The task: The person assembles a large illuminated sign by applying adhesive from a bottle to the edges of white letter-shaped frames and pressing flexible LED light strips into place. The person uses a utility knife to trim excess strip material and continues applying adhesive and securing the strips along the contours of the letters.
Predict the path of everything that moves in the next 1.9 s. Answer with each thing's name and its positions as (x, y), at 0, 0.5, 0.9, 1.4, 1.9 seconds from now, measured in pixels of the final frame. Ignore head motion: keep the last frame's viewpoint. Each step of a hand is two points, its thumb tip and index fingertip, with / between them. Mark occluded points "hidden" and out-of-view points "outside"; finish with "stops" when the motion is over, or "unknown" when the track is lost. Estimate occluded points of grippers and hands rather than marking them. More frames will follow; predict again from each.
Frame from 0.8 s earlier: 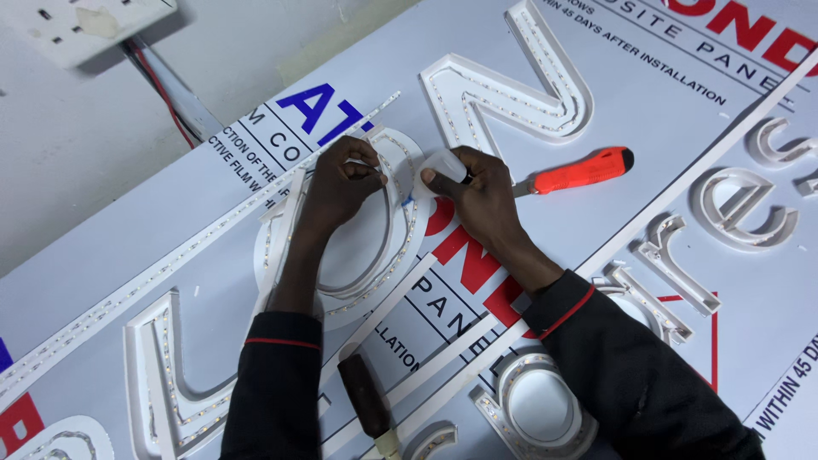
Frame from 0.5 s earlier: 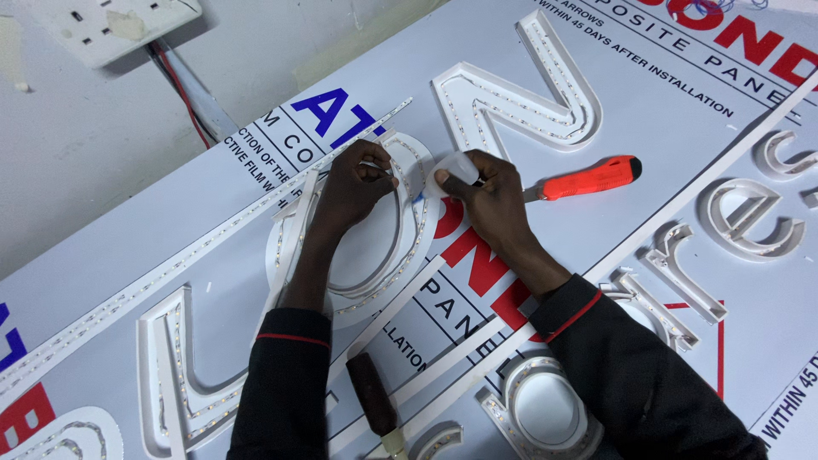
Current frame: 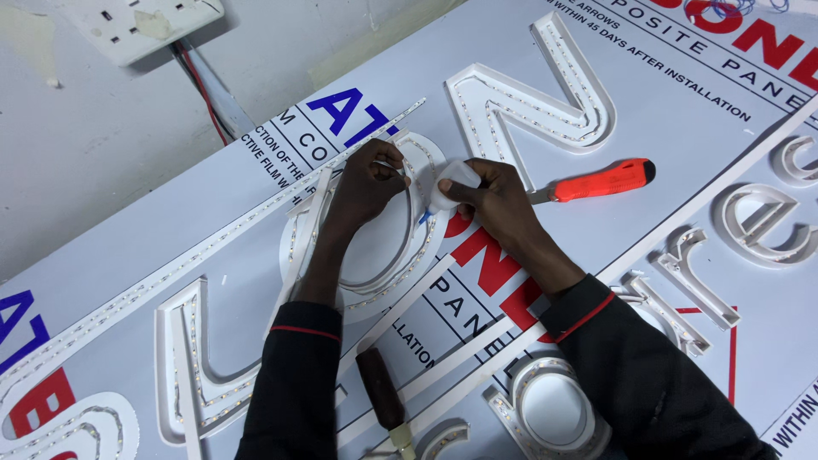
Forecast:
small translucent glue bottle with blue nozzle: (454, 183) (457, 177) (500, 144) (461, 174) (453, 181)
left hand: (404, 173)/(402, 155) (406, 176)/(400, 156) (403, 175)/(400, 156) (402, 175)/(400, 153) (386, 177)/(390, 172)
right hand: (441, 181)/(445, 183) (439, 175)/(446, 181) (479, 152)/(504, 124) (456, 189)/(471, 134) (378, 370)/(351, 389)

